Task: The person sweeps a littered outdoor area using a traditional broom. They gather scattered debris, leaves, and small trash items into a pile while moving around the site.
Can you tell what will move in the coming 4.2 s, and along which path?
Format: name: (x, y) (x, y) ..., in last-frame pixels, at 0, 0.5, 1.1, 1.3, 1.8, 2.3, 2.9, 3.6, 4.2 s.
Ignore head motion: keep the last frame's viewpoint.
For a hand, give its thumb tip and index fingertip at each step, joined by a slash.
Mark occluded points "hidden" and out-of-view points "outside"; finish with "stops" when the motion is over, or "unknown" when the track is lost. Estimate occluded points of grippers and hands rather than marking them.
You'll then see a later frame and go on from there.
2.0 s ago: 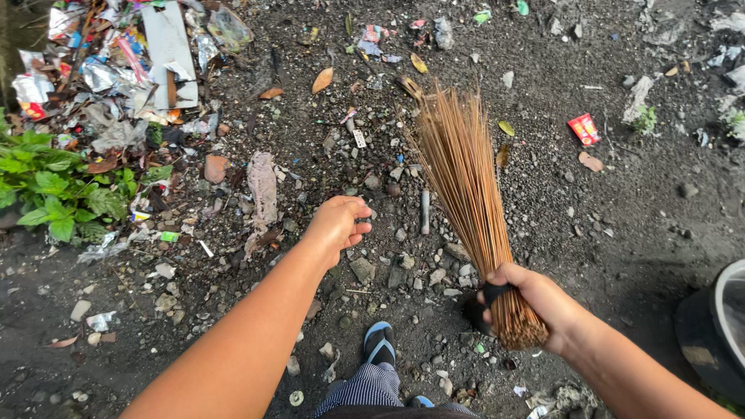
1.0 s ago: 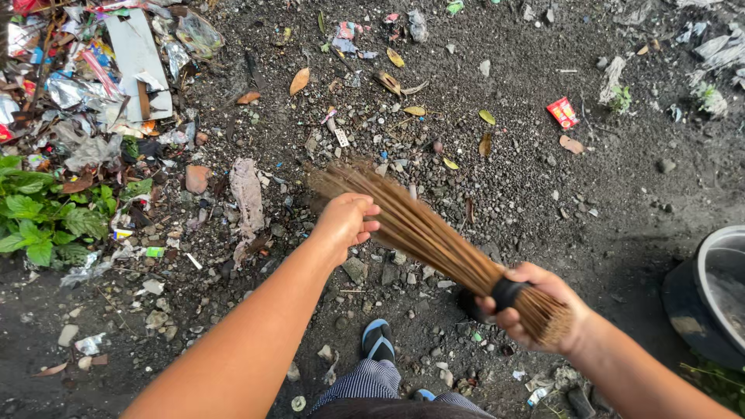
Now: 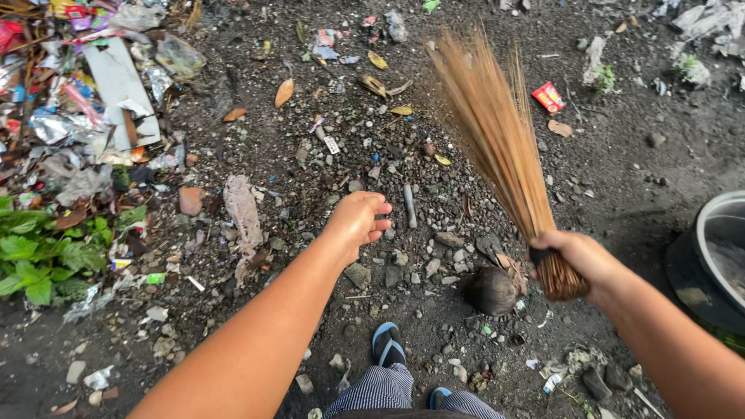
brown stick broom: (510, 163) (493, 220) (586, 287) (579, 270) (733, 361) outside outside (665, 329) (593, 302)
left hand: (378, 199)/(383, 202) (454, 213)/(449, 229) (584, 274)/(586, 299) (622, 292)/(616, 308) (731, 328)/(734, 350) outside outside (733, 372)/(711, 381) (632, 345)/(621, 364)
right hand: (536, 243)/(535, 247) (514, 224)/(488, 227) (593, 275)/(580, 278) (639, 304)/(619, 313) outside outside outside outside (649, 364)/(618, 373)

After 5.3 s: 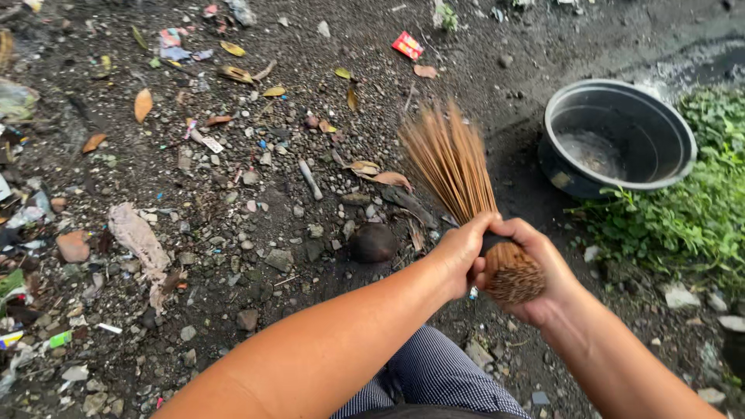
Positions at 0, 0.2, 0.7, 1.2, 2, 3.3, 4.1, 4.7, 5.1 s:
brown stick broom: (468, 196) (489, 248) (491, 223) (415, 175) (470, 207) (424, 181) (458, 155) (497, 170) (474, 231)
left hand: (493, 215)/(493, 239) (486, 220)/(485, 237) (500, 241)/(507, 267) (464, 221)/(453, 238) (484, 243)/(487, 264) (460, 238)/(448, 242) (494, 203)/(494, 223) (502, 196)/(502, 220) (463, 228)/(474, 245)
right hand: (497, 223)/(476, 236) (490, 222)/(478, 227) (500, 249)/(481, 259) (470, 227)/(450, 240) (488, 251)/(469, 261) (468, 254)/(447, 260) (493, 223)/(479, 233) (505, 206)/(494, 212) (459, 224)/(444, 233)

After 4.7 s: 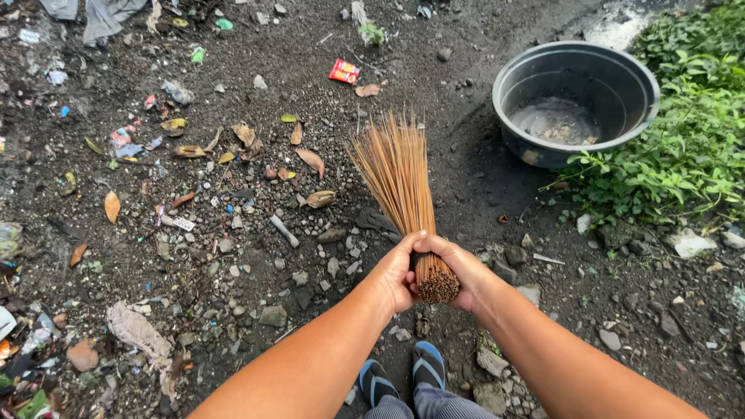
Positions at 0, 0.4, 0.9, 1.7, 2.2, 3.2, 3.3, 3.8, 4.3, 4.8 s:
brown stick broom: (407, 204) (406, 269) (390, 234) (421, 203) (451, 209) (444, 245) (433, 237) (491, 262) (595, 221) (575, 221)
left hand: (422, 228)/(431, 251) (398, 266)/(413, 282) (396, 262)/(415, 272) (357, 255)/(360, 255) (356, 248)/(361, 247) (394, 251)/(398, 249) (395, 250)/(399, 249) (392, 260)/(395, 257) (383, 264)/(389, 263) (391, 261)/(395, 259)
right hand: (419, 243)/(414, 249) (385, 270)/(375, 281) (388, 272)/(378, 281) (410, 212)/(410, 219) (481, 269)/(477, 273) (480, 261)/(457, 273) (489, 279)/(463, 284) (532, 286)/(511, 289) (572, 245)/(583, 246) (610, 285)/(618, 294)

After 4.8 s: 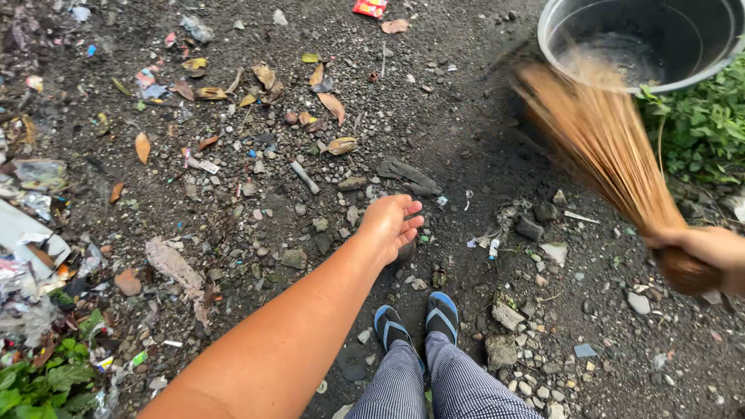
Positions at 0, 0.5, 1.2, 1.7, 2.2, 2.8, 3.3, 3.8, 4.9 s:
brown stick broom: (619, 169) (364, 163) (245, 163) (248, 150) (241, 158) (211, 200) (145, 204) (158, 211) (116, 284)
left hand: (406, 200)/(410, 200) (371, 207)/(374, 220) (297, 193)/(311, 198) (269, 153)/(285, 154) (245, 169)/(269, 177) (208, 221)/(227, 228) (196, 234)/(214, 237) (206, 223)/(220, 224) (117, 390)/(132, 384)
right hand: (650, 240)/(657, 251) (406, 188)/(405, 196) (291, 214)/(290, 222) (255, 171)/(254, 184) (240, 186)/(244, 195) (190, 239)/(194, 247) (181, 257)/(188, 261) (190, 238)/(191, 247) (130, 270)/(149, 264)

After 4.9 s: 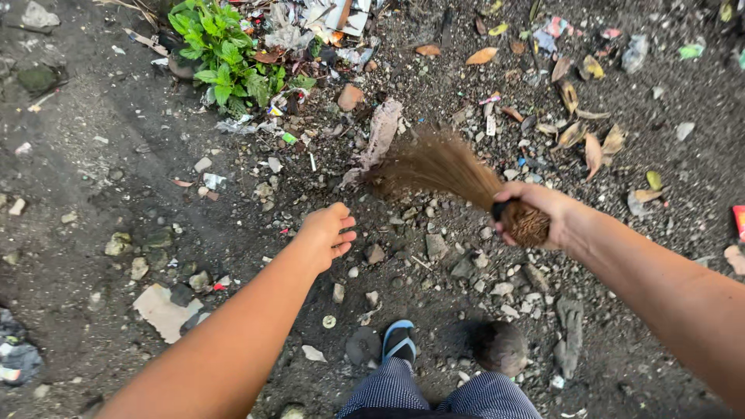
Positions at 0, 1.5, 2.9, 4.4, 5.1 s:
brown stick broom: (463, 180) (433, 63) (239, 115) (313, 8) outside
left hand: (345, 211)/(347, 216) (363, 74)/(366, 76) (277, 114)/(283, 123) (325, 44)/(327, 59) (240, 11)/(257, 31)
right hand: (495, 197)/(494, 202) (463, 77)/(463, 91) (341, 11)/(353, 37) (351, 12)/(360, 41) outside/(239, 38)

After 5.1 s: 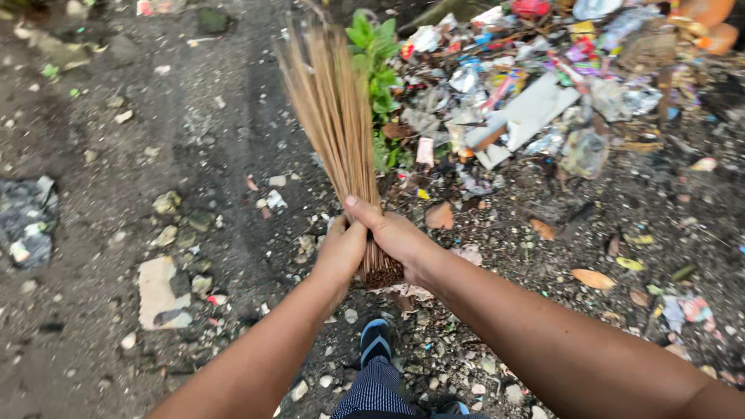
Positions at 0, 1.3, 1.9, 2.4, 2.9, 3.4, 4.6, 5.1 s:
brown stick broom: (347, 157) (415, 206) (443, 206) (416, 226) (397, 234) (477, 181) (509, 212) (482, 234)
left hand: (363, 210)/(371, 218) (410, 247)/(404, 251) (433, 246)/(434, 246) (446, 251)/(449, 276) (426, 283)/(427, 288) (456, 239)/(454, 231) (483, 267)/(475, 263) (493, 272)/(487, 278)
right hand: (355, 201)/(345, 227) (402, 236)/(382, 252) (430, 228)/(407, 234) (435, 234)/(404, 248) (418, 278)/(392, 293) (449, 233)/(429, 234) (487, 250)/(456, 248) (507, 253)/(470, 254)

